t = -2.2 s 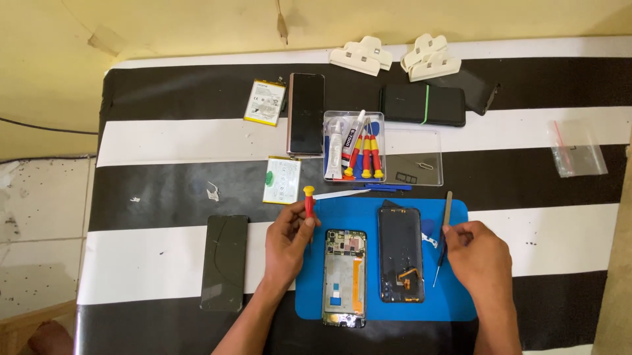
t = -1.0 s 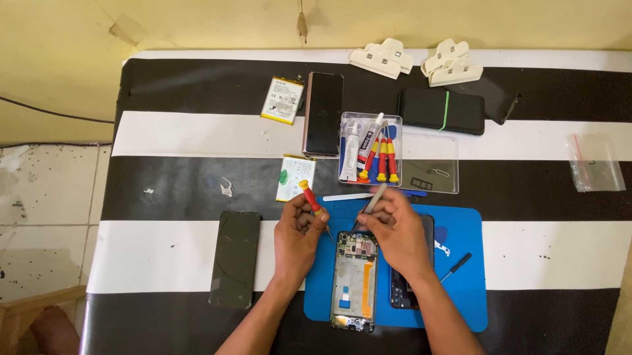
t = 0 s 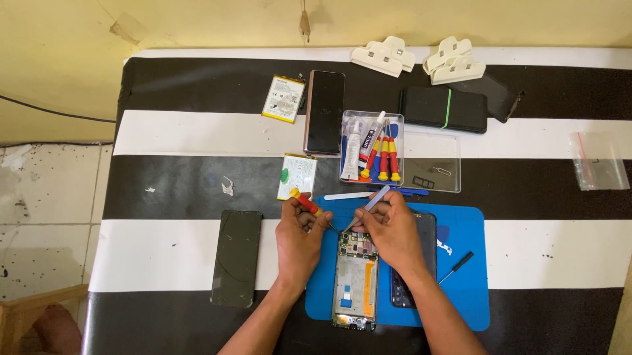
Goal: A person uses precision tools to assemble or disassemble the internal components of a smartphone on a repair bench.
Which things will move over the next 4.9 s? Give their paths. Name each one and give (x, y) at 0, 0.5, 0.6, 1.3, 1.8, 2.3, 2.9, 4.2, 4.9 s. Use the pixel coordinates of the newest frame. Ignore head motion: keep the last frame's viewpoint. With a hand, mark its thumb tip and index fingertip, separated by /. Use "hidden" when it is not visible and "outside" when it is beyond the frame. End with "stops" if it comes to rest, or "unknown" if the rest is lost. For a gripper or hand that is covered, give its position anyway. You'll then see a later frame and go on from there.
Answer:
metal tweezers: (367, 207) (368, 208) (368, 207) (369, 209) (377, 209) (452, 229) (511, 268) (500, 260) (500, 260)
left hand: (329, 213)/(307, 197) (328, 214)/(307, 196) (328, 214)/(307, 196) (328, 214)/(308, 196) (326, 213)/(306, 197) (327, 214)/(308, 196) (327, 214)/(312, 196) (331, 220)/(320, 198) (328, 220)/(320, 199)
right hand: (361, 213)/(371, 199) (359, 212)/(371, 198) (359, 212)/(371, 198) (359, 212)/(371, 198) (363, 211)/(374, 199) (423, 227)/(440, 212) (459, 261)/(480, 249) (476, 253)/(487, 240) (476, 253)/(489, 241)

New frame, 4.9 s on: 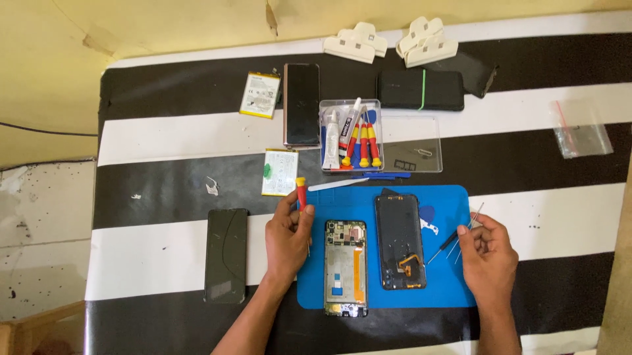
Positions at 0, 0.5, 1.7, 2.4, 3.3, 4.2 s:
red and yellow screwdriver: (302, 202) (303, 202) (313, 204) (298, 209) (294, 212) (312, 230)
silver motherboard cover plate: (429, 227) (429, 227) (429, 220) (389, 223) (342, 231) (340, 228)
left hand: (309, 210)/(302, 191) (310, 210)/(302, 192) (318, 214)/(315, 196) (297, 211)/(310, 212) (306, 218)/(305, 206) (326, 236)/(323, 219)
right hand: (461, 230)/(473, 217) (468, 231)/(478, 221) (438, 230)/(438, 217) (411, 230)/(404, 226) (356, 234)/(355, 227) (354, 231)/(357, 225)

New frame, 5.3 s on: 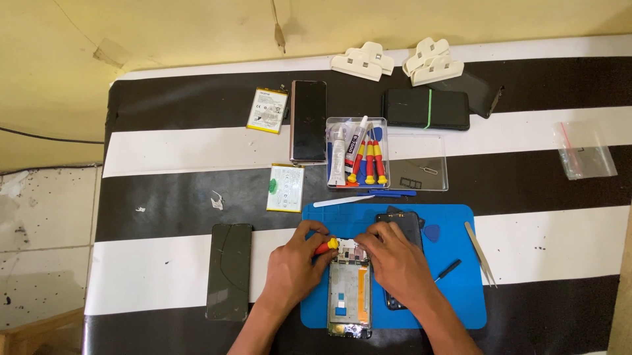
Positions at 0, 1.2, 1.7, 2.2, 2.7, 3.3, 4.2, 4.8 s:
red and yellow screwdriver: (322, 248) (317, 244) (318, 243) (317, 237) (335, 256) (435, 216) (440, 223) (440, 223)
metal tweezers: (479, 252) (479, 252) (479, 252) (479, 252) (479, 252) (485, 252) (492, 252) (390, 234)
left hand: (335, 251)/(326, 242) (324, 247)/(323, 241) (324, 243)/(325, 233) (324, 242)/(321, 220) (335, 252)/(323, 236) (338, 252)/(341, 235) (346, 251)/(346, 240) (346, 249)/(346, 239)
right hand: (365, 251)/(358, 238) (347, 250)/(344, 236) (348, 251)/(342, 237) (353, 251)/(346, 237) (373, 246)/(355, 225) (434, 228)/(435, 220) (489, 264)/(495, 251) (376, 240)/(378, 231)

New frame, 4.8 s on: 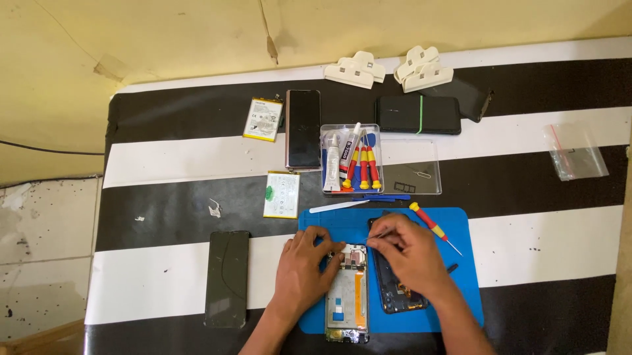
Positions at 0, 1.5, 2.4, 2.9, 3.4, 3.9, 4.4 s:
right hand: (370, 244)/(372, 235) (364, 243)/(367, 237) (363, 244)/(366, 236) (367, 244)/(372, 236) (375, 237)/(380, 232) (374, 235)/(378, 232) (365, 231)/(368, 232)

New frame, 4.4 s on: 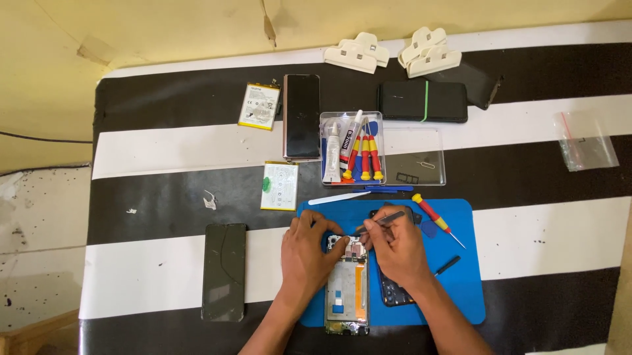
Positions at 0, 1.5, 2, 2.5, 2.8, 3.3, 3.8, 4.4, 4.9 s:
metal tweezers: (379, 224) (370, 235) (366, 231) (367, 232) (364, 231) (360, 231) (350, 239) (371, 231) (366, 236)
silver motherboard cover plate: (350, 242) (343, 242) (344, 242) (341, 243) (340, 243) (339, 242) (336, 244) (344, 242) (346, 242)
left hand: (345, 238)/(338, 231) (335, 250)/(330, 234) (337, 248)/(334, 236) (336, 250)/(330, 233) (332, 247)/(330, 235) (331, 247)/(330, 236) (335, 247)/(331, 233) (338, 247)/(331, 237) (349, 265)/(344, 243)
right hand: (366, 224)/(369, 224) (358, 240)/(363, 232) (354, 237)/(357, 228) (355, 239)/(359, 232) (353, 238)/(356, 231) (348, 236)/(351, 229) (341, 243)/(343, 236) (361, 236)/(364, 231) (354, 239)/(356, 233)

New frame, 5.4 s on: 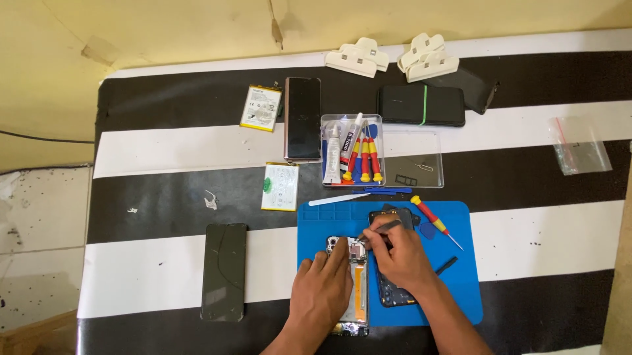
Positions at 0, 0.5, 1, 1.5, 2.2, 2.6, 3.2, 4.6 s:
left hand: (351, 270)/(350, 251) (361, 269)/(353, 247) (359, 268)/(354, 247) (358, 265)/(353, 246) (361, 267)/(354, 244) (359, 266)/(354, 244) (363, 268)/(361, 243) (366, 273)/(353, 243)
right hand: (366, 235)/(369, 230) (378, 231)/(383, 226) (377, 232)/(382, 227) (378, 233)/(382, 228) (376, 234)/(379, 230) (377, 230)/(380, 227) (377, 230)/(380, 226) (370, 229)/(372, 227)

